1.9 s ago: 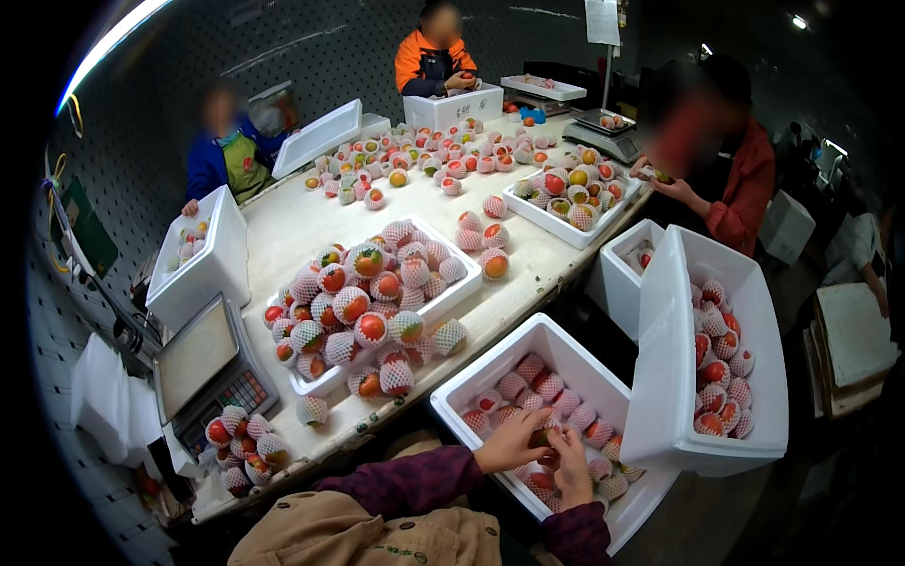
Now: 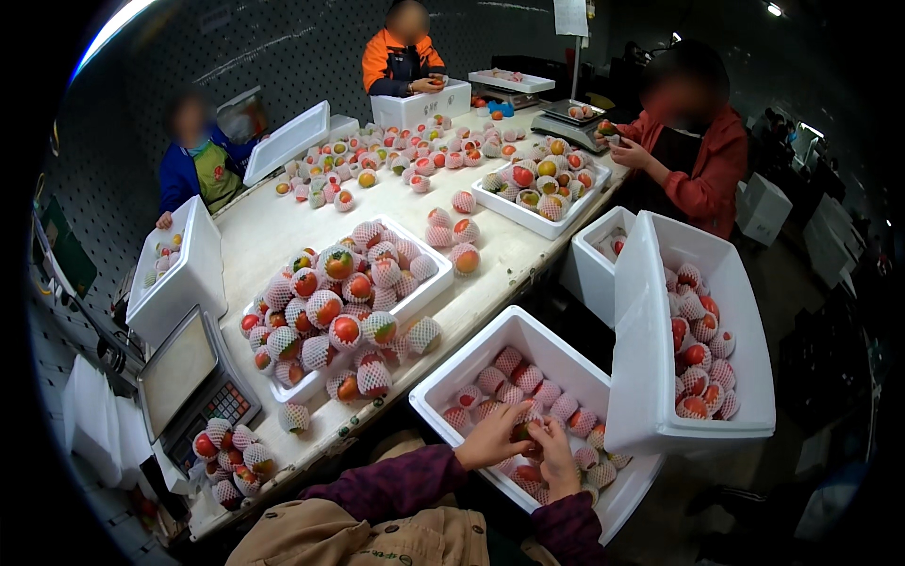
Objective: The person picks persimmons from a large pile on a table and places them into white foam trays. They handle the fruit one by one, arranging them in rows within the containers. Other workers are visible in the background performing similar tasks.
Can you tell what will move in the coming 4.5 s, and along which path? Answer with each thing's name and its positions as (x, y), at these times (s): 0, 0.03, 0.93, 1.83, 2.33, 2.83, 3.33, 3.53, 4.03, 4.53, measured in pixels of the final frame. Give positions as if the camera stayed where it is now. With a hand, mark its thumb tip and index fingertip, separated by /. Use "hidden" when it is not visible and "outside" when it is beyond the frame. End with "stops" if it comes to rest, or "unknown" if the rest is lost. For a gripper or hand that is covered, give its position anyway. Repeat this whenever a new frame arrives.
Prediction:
left hand: (528, 443)/(530, 402) (528, 443)/(530, 402) (528, 443)/(530, 403) (528, 441)/(530, 402) (529, 436)/(529, 403) (517, 419)/(516, 410) (523, 420)/(518, 406) (522, 420)/(519, 406) (516, 419)/(518, 407) (514, 419)/(517, 405)

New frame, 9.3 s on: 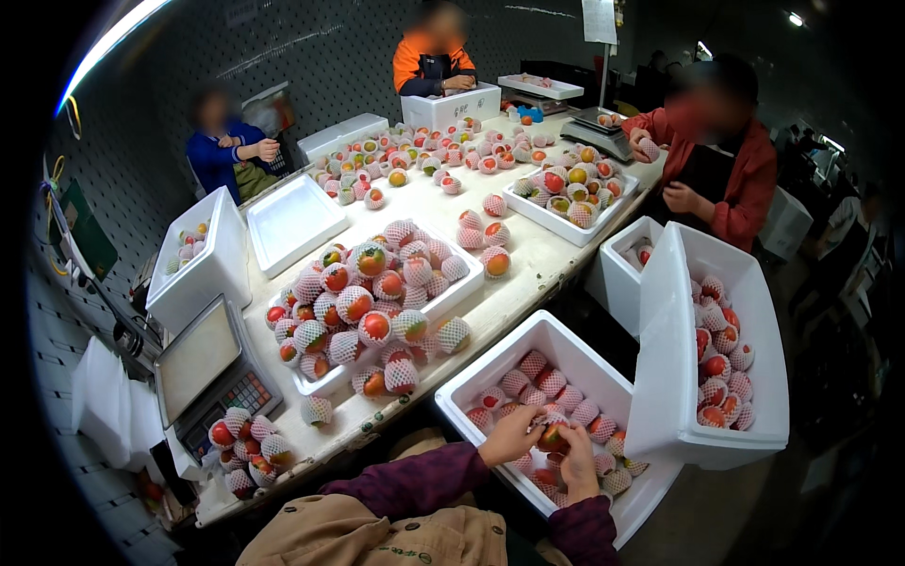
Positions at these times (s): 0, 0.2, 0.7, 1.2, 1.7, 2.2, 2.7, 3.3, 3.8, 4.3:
red-green persimmon in foam net: (552, 434) (553, 433) (553, 434) (552, 433) (551, 431) (548, 431) (549, 425) (541, 417) (548, 422) (557, 429)
left hand: (541, 426)/(543, 410) (541, 426)/(543, 411) (538, 427)/(543, 412) (538, 428)/(540, 414) (532, 416)/(530, 410) (534, 417)/(536, 411) (539, 423)/(539, 415) (532, 408)/(539, 402) (543, 439)/(540, 409) (546, 434)/(545, 423)

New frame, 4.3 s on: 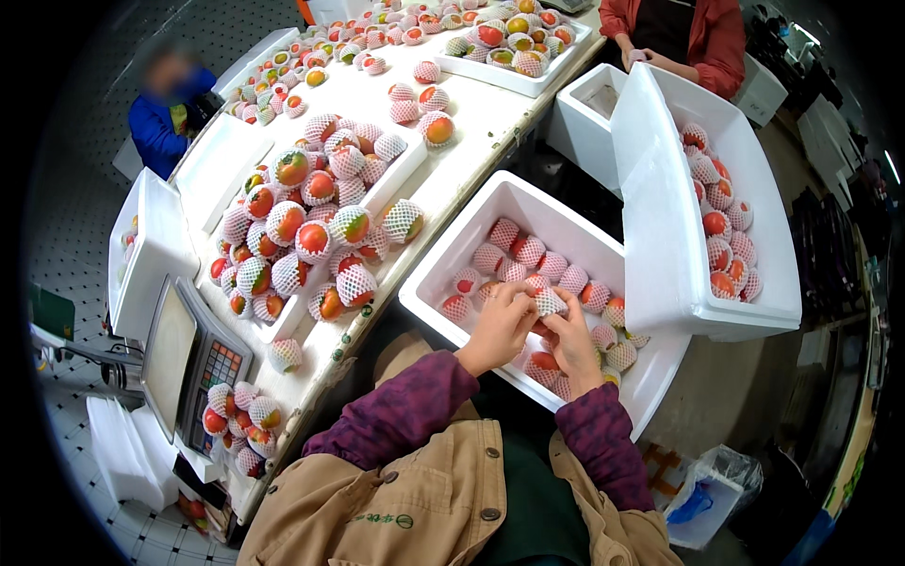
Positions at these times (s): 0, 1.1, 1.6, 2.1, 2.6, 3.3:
red-green persimmon in foam net: (546, 308) (386, 82) hidden hidden hidden hidden
orange persimmon in foam net: (485, 294) (485, 294) (485, 294) (507, 290) (538, 293) (537, 303)
left hand: (534, 317)/(531, 304) (429, 129)/(432, 123) (454, 249)/(461, 264) (482, 258)/(480, 262) (539, 307)/(535, 276) (514, 282)/(515, 280)
right hand: (542, 312)/(550, 289) (560, 298)/(552, 301) (543, 303)/(542, 294) (510, 303)/(509, 275) (557, 302)/(551, 291) (556, 306)/(547, 294)

